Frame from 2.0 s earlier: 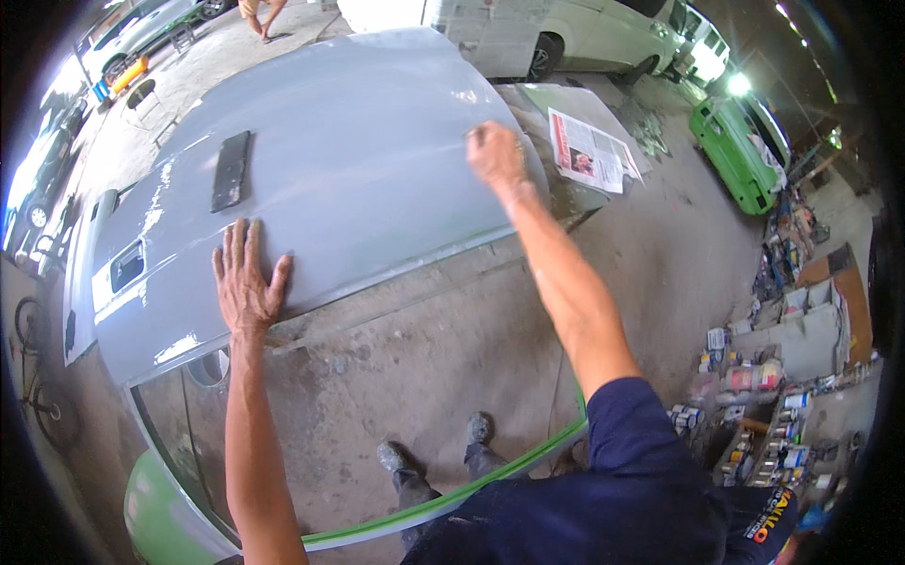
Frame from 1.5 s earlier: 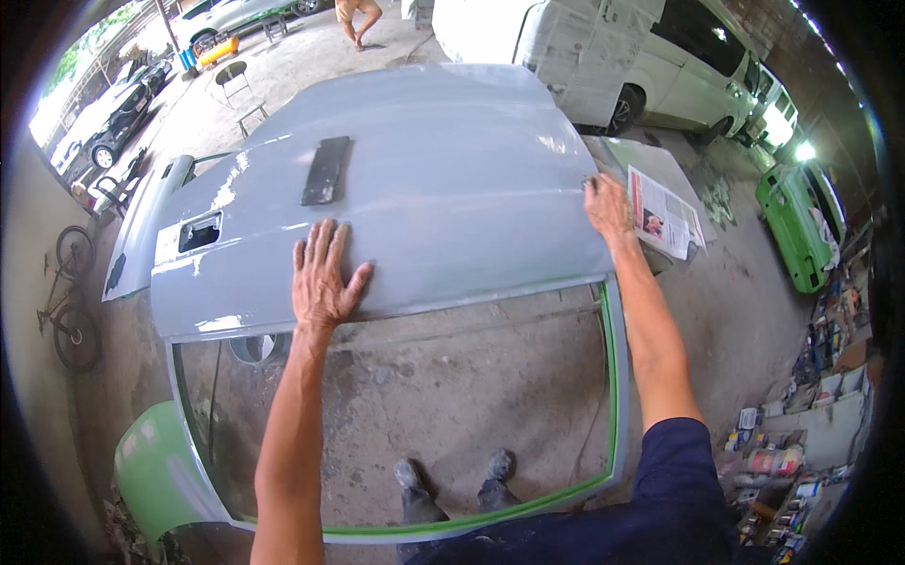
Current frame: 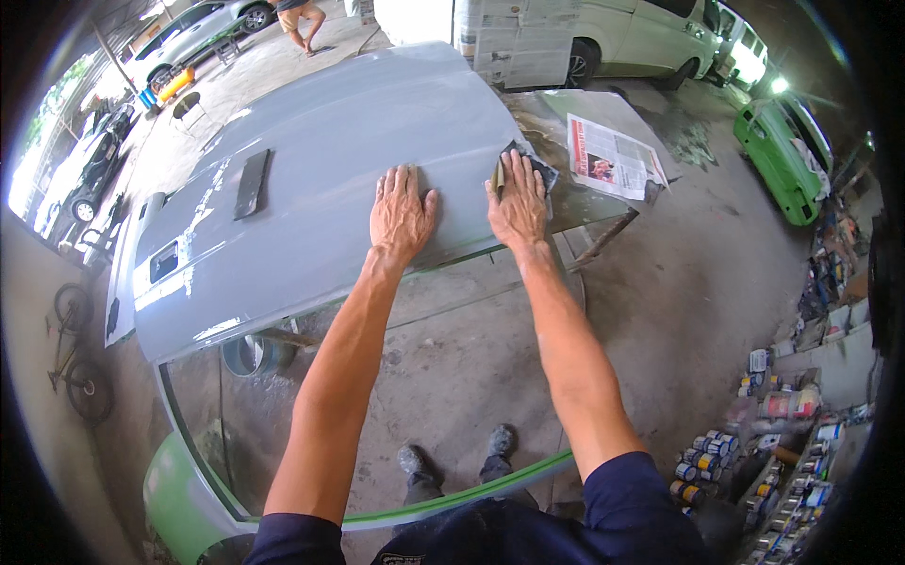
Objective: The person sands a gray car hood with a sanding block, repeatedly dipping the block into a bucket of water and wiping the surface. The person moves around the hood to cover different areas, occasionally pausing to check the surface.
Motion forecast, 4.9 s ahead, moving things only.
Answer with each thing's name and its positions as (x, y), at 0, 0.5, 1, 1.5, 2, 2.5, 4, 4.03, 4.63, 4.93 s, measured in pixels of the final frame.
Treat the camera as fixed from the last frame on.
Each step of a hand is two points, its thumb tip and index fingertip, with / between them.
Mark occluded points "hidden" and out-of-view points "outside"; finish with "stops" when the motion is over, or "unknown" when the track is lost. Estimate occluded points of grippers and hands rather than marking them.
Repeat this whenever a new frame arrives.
sanding block wrapped in dark sandpaper: (525, 171) (452, 167) (411, 177) (324, 210) (313, 225) (444, 177) (534, 172) (525, 162) (470, 226) (543, 216)
left hand: (427, 193)/(407, 167) (230, 277)/(215, 254) stops
right hand: (490, 183)/(508, 154) (428, 177)/(431, 163) (395, 191)/(401, 184) (319, 222)/(324, 214) (293, 244)/(300, 207) (401, 188)/(423, 158) (506, 182)/(524, 156) (500, 167)/(519, 143) (434, 218)/(481, 199) (516, 198)/(557, 193)

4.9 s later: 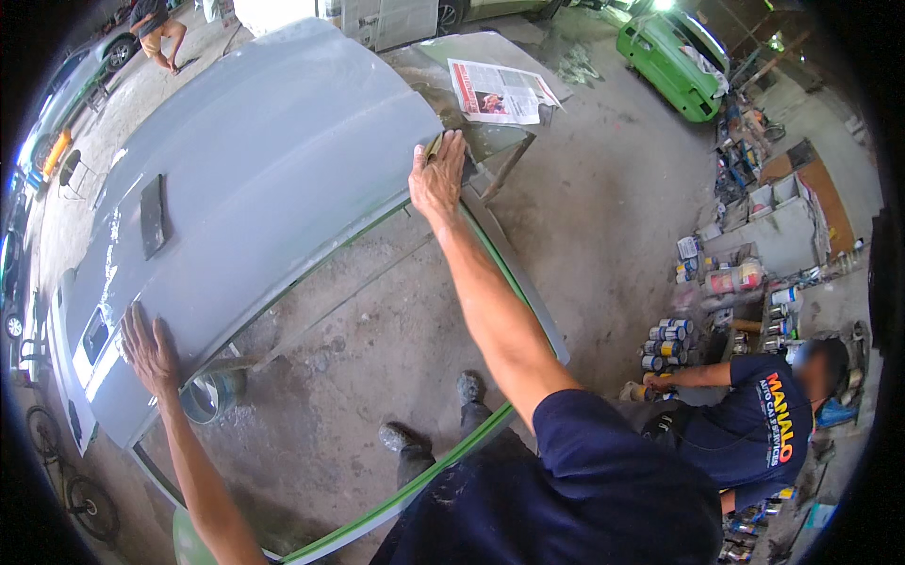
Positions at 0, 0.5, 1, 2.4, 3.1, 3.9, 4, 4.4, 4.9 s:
sanding block wrapped in dark sandpaper: (447, 158) (394, 190) (428, 117) (429, 132) (435, 126) (290, 195) (313, 174) (252, 280) (194, 296)
left hand: (158, 322)/(134, 307) (158, 320)/(134, 305) (158, 321)/(134, 306) (400, 162)/(373, 131) (212, 292)/(182, 269) (156, 329)/(132, 321) (157, 318)/(132, 317) (218, 267)/(249, 258) (216, 292)/(185, 263)
right hand: (416, 148)/(455, 133) (354, 193)/(396, 163) (399, 125)/(409, 97) (407, 143)/(415, 113) (413, 140)/(421, 108) (270, 234)/(262, 192) (289, 209)/(286, 165) (263, 329)/(236, 279) (382, 134)/(399, 94)

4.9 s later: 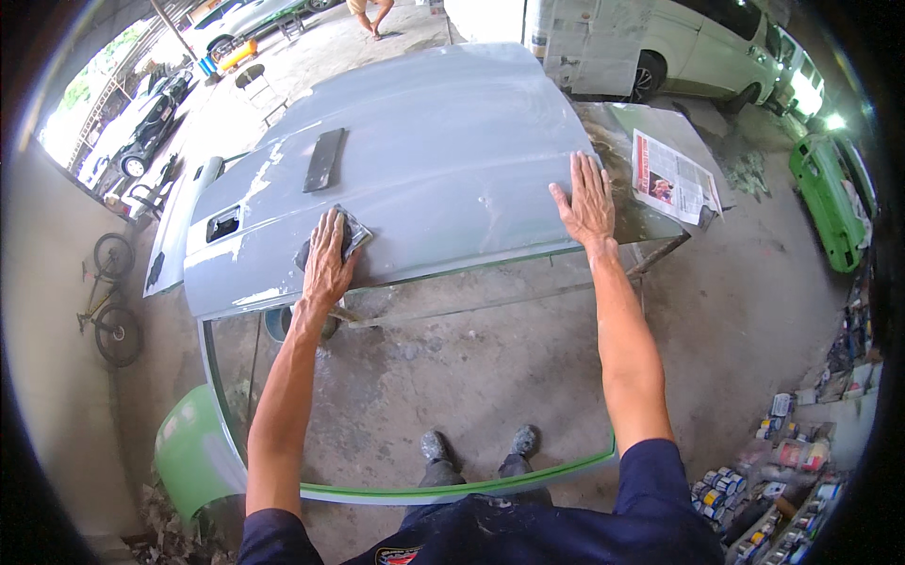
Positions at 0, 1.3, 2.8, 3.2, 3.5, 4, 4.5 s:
sanding block wrapped in dark sandpaper: (334, 242) (458, 191) (460, 198) (276, 243) (454, 192) (242, 261) (523, 189)
left hand: (355, 248)/(338, 212) (486, 207)/(480, 168) (493, 203)/(469, 165) (294, 228)/(276, 209) (486, 188)/(460, 165) (254, 245)/(235, 238) (558, 199)/(540, 163)
right hand: (555, 182)/(581, 150) (562, 181)/(588, 151) (566, 180)/(587, 152) (564, 180)/(585, 154) (565, 179)/(586, 154) (565, 181)/(587, 154) (579, 179)/(601, 153)

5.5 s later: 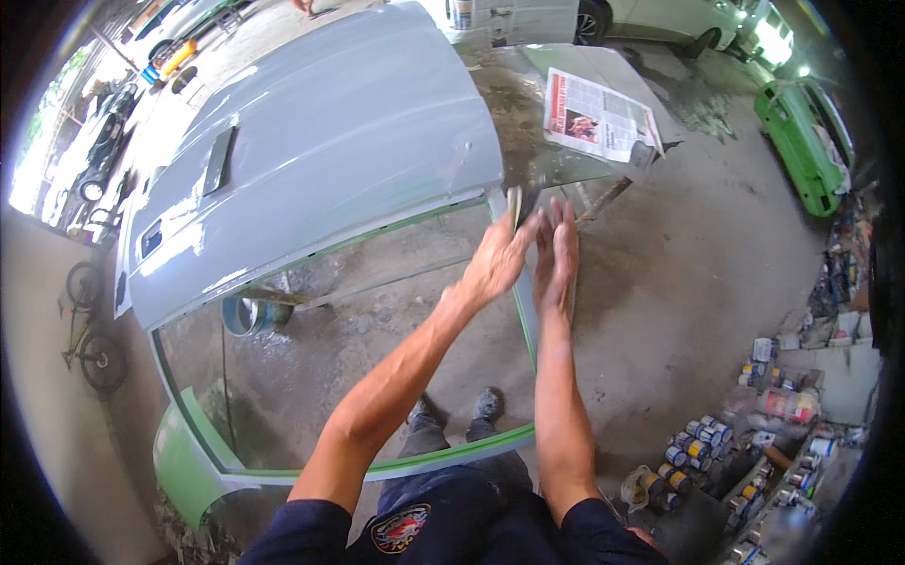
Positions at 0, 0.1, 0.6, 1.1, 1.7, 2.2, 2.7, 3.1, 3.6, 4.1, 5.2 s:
sanding block wrapped in dark sandpaper: (516, 215) (536, 255) (518, 331) (455, 127) (342, 147) (425, 116) (486, 104) (395, 127) (500, 95) (497, 142) (338, 171)
left hand: (534, 219)/(526, 216) (533, 248)/(522, 271) (411, 136)/(399, 124) (277, 186)/(277, 174) (249, 213)/(242, 191) stops
right hand: (564, 227)/(569, 205) (549, 257)/(558, 233) (528, 333)/(528, 307) (455, 145)/(457, 111) (331, 162)/(323, 148) (410, 129)/(409, 118) (473, 114)/(476, 105) (374, 139)/(378, 129) (479, 107)/(481, 86) (481, 153)/(483, 121) (303, 195)/(307, 153)

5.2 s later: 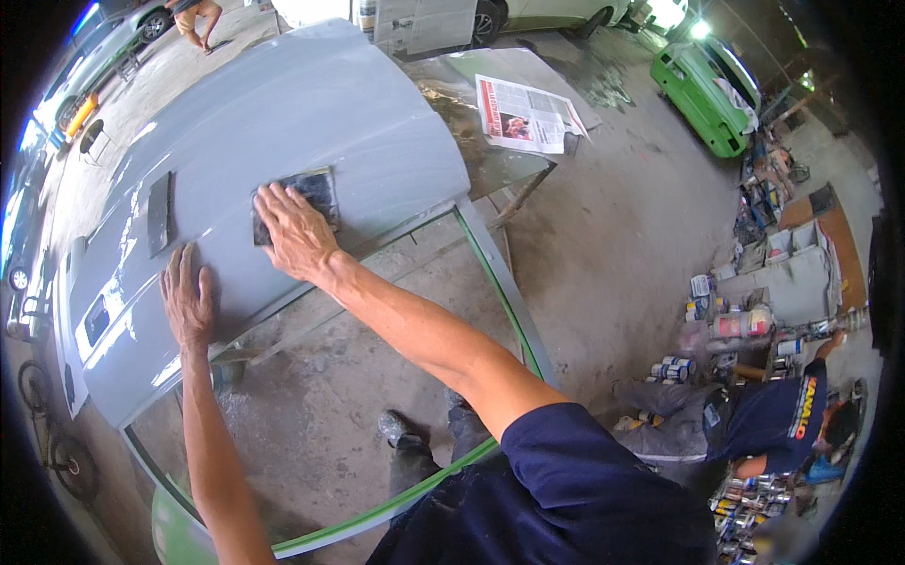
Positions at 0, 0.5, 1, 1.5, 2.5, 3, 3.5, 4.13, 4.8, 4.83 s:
sanding block wrapped in dark sandpaper: (296, 206) (457, 171) (435, 124) (294, 173) (551, 280) (651, 334) (640, 293) (573, 186) (472, 62) (464, 54)
left hand: (204, 269)/(188, 244) (203, 269)/(188, 244) (205, 271)/(188, 246) (204, 271)/(188, 247) (252, 249)/(221, 222) (397, 166)/(365, 141) (416, 168)/(395, 140) (383, 108)/(330, 108) (396, 106)/(356, 98) (399, 108)/(360, 100)
right hand: (262, 238)/(260, 191) (425, 183)/(434, 150) (396, 127)/(411, 102) (264, 200)/(261, 171) (563, 270)/(542, 264) (671, 325)/(655, 316) (665, 272)/(645, 268) (588, 175)/(567, 169) (482, 42)/(454, 41) (470, 38)/(441, 35)

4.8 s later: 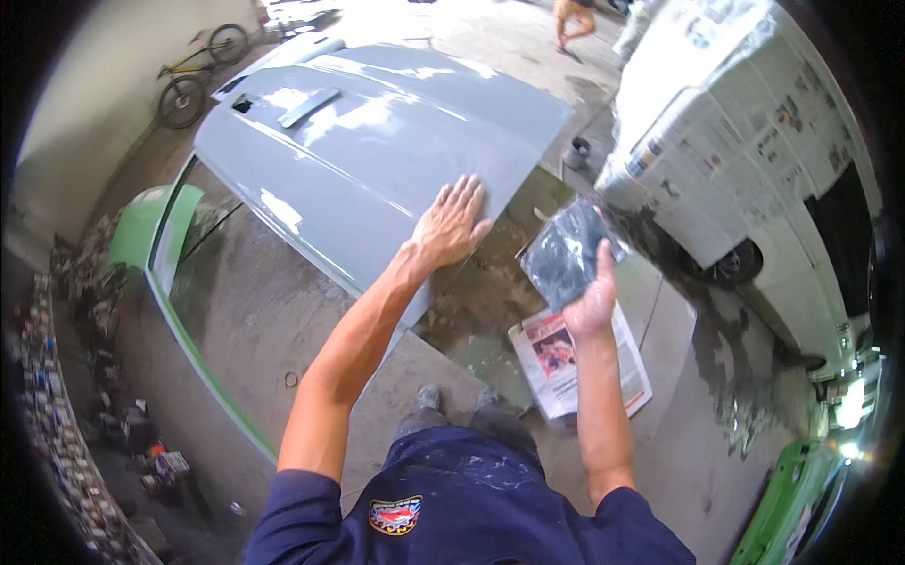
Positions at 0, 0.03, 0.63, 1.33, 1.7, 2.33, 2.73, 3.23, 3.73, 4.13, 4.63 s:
sanding block wrapped in dark sandpaper: (570, 254) (569, 238) (500, 213) (357, 107) (493, 198) (368, 151) (481, 228) (351, 155) (444, 203) (342, 151) (440, 204)
left hand: (489, 220)/(478, 183) (486, 225)/(476, 187) (355, 178)/(340, 154) (352, 167)/(331, 150) (347, 170)/(325, 154) (333, 163)/(314, 149) (332, 161)/(314, 148) (313, 158)/(286, 153) (312, 158)/(291, 152) (308, 158)/(288, 154) (287, 164)/(279, 158)
right hand: (601, 246)/(582, 219) (590, 229)/(574, 201) (504, 242)/(476, 214) (341, 119)/(339, 108) (486, 231)/(466, 199) (354, 174)/(344, 151) (471, 263)/(448, 235) (334, 175)/(321, 155) (445, 222)/(416, 211) (326, 171)/(317, 154) (438, 228)/(409, 205)

